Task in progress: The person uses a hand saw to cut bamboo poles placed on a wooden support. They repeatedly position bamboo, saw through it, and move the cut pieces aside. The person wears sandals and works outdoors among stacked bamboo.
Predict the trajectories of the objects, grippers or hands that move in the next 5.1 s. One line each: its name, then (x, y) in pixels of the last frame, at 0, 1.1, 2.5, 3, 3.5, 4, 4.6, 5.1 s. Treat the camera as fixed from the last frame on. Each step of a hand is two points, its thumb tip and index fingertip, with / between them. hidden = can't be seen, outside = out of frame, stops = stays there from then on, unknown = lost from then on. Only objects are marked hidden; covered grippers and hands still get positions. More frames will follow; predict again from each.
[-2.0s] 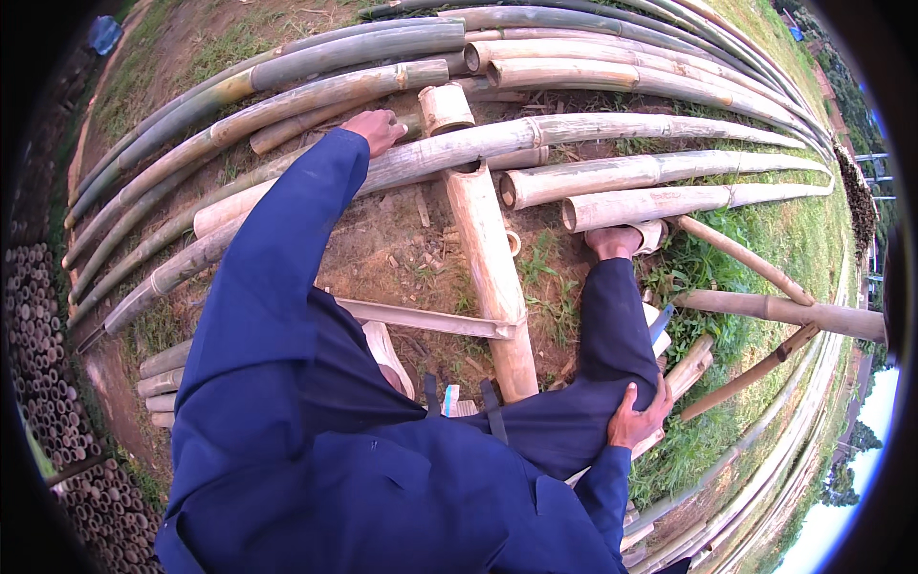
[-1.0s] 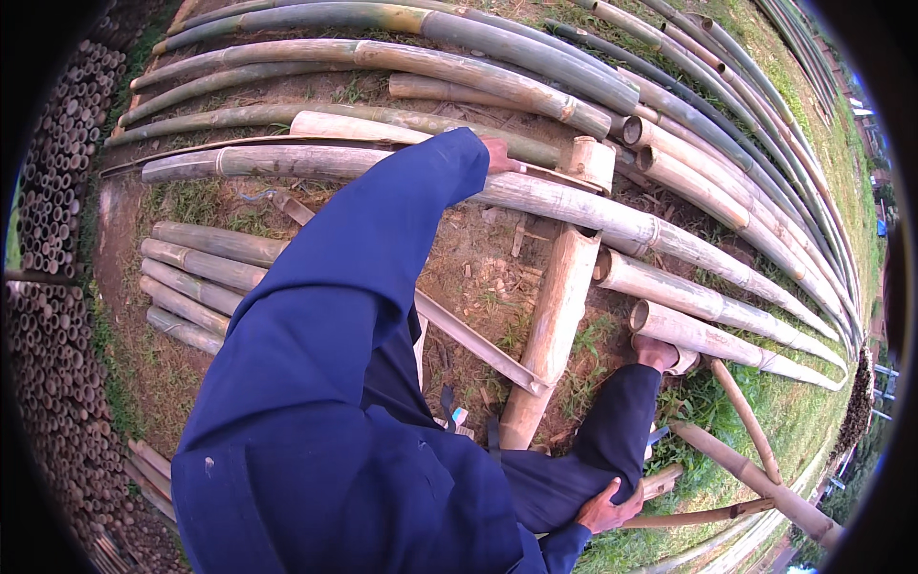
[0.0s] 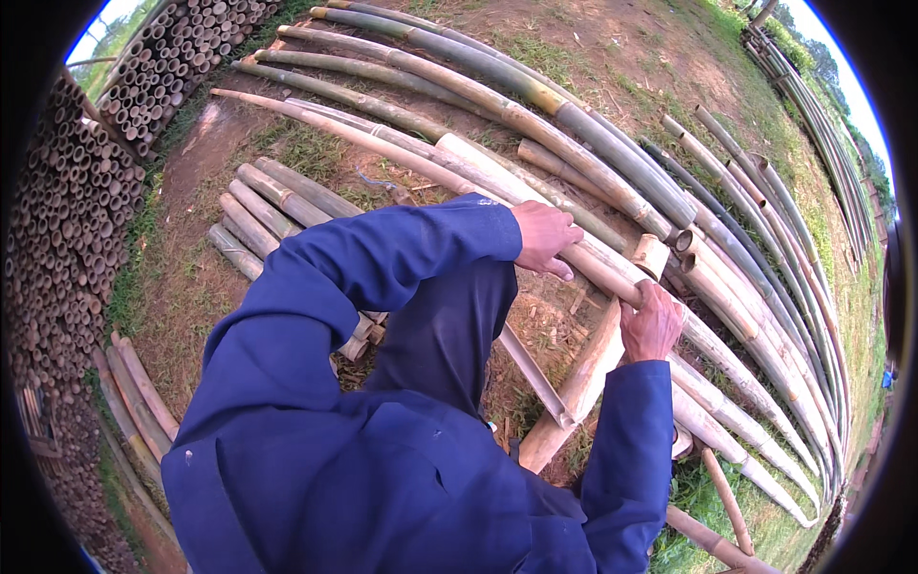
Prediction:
long thin split bamboo strip: (438, 174) (501, 319) (373, 208) (396, 208) (429, 195) (447, 179) (490, 184) (502, 187)
long pale grey bamboo pole: (620, 267) (645, 299) (603, 257) (607, 264) (619, 281) stops
left hand: (565, 273)/(568, 240) (599, 290)/(615, 262) (440, 208)/(438, 170) (490, 180)/(480, 140) (392, 161)/(387, 166) (428, 163)/(426, 163) (503, 142)/(478, 115) (603, 287)/(612, 251)
right hand: (624, 302)/(640, 296) (578, 455)/(595, 454) (539, 368)/(555, 347) (571, 346)/(579, 333) (609, 326)/(616, 312) (638, 330)/(653, 311) (643, 303)/(653, 288) (638, 290)/(648, 277)

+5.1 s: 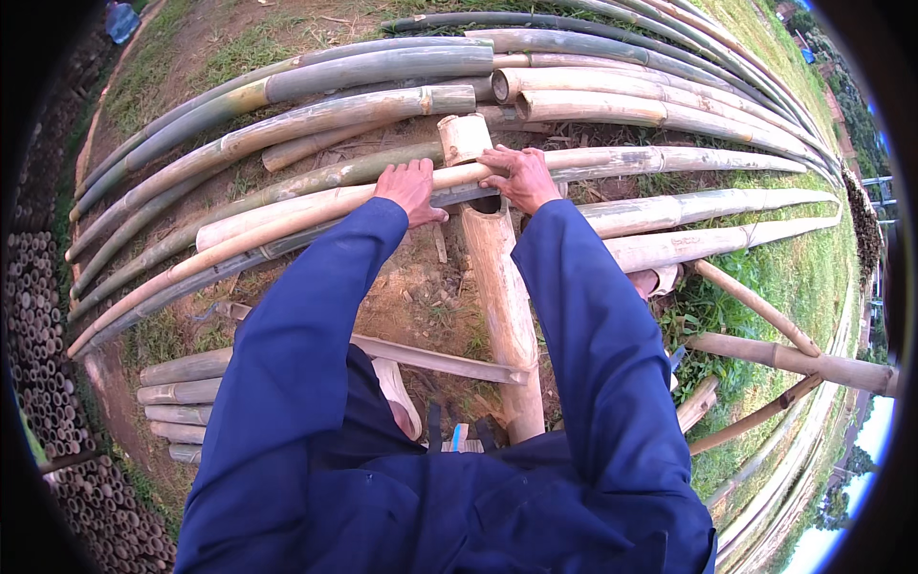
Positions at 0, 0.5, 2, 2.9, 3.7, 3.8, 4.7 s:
long thin split bamboo strip: (273, 230) (288, 215) (204, 262) (213, 250) (220, 249) (222, 247) (198, 272)
long pale grey bamboo pole: (476, 184) (476, 184) (440, 200) (463, 190) (469, 200) (470, 199) (395, 209)
hand saw with orange handle: (674, 360) (674, 360) hidden (672, 473) (591, 360) (594, 365) (231, 541)
left hand: (444, 217)/(422, 171) (442, 207)/(430, 174) (322, 261)/(319, 203) (327, 243)/(326, 194) (330, 243)/(322, 201) (333, 224)/(316, 198) (329, 256)/(301, 233)
right hand: (483, 184)/(482, 160) (704, 422)/(713, 411) (607, 372)/(614, 370) (643, 526)/(648, 524) (597, 436)/(605, 436) (578, 412)/(589, 413) (415, 232)/(427, 203)

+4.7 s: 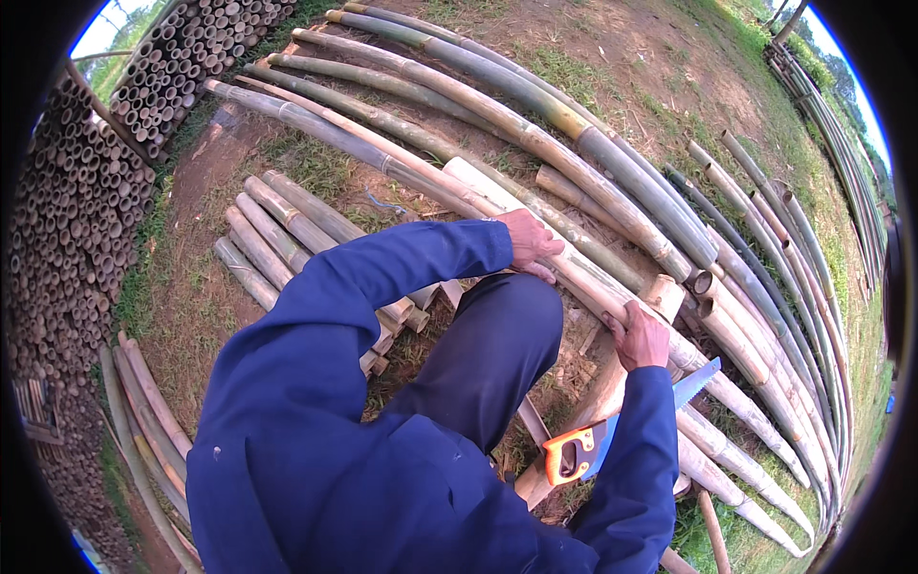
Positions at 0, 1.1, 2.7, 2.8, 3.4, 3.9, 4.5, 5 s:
long thin split bamboo strip: (438, 179) (410, 184) (487, 199) (489, 199) (503, 207) (493, 204) (498, 213) (492, 219)
long pale grey bamboo pole: (610, 298) (651, 328) stops
hand saw with orange handle: (614, 428) (614, 428) (614, 428) (614, 428) (667, 423) (666, 429) (672, 394) (636, 405)
left hand: (552, 282)/(544, 247) (494, 256)/(477, 224) (575, 306)/(599, 269) (577, 307)/(598, 270) (585, 299)/(594, 277) (573, 294)/(583, 272) stops
right hand: (607, 322)/(628, 314) (582, 315)/(607, 309) (599, 294)/(611, 280) (599, 294)/(611, 280) (545, 462)/(569, 458) (547, 467)/(567, 463) (579, 440)/(593, 431) (552, 457)/(563, 452)

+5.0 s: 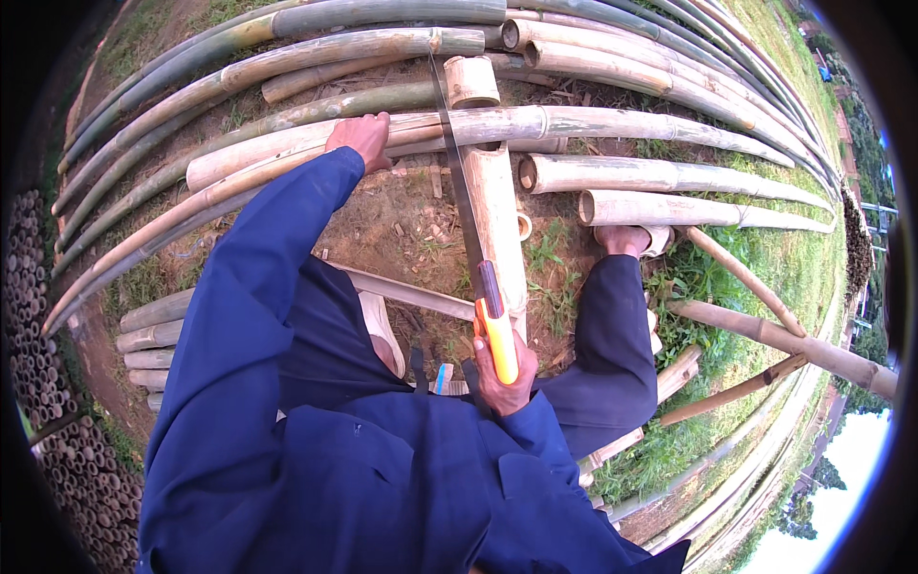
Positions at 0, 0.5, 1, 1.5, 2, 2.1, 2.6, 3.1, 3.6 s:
long thin split bamboo strip: (237, 182) (238, 182) (242, 177) (241, 175) (229, 150) (223, 152) (223, 183) (224, 213) (224, 213)
hand saw with orange handle: (473, 241) (470, 248) (471, 255) (474, 263) (456, 126) (454, 124) (454, 119) (464, 133) (453, 125)
left hand: (386, 162)/(375, 128) (386, 161)/(375, 130) (387, 160)/(376, 130) (388, 162)/(376, 132) (403, 121)/(376, 98) (404, 112)/(377, 85) (400, 150)/(392, 112) (397, 147)/(386, 118) (393, 144)/(382, 117)
right hand: (475, 333)/(483, 319) (468, 321)/(473, 311) (466, 332)/(472, 319) (469, 346)/(476, 323) (454, 202)/(457, 208) (454, 203)/(457, 209) (456, 207)/(460, 207) (462, 221)/(466, 222) (455, 210)/(459, 211)

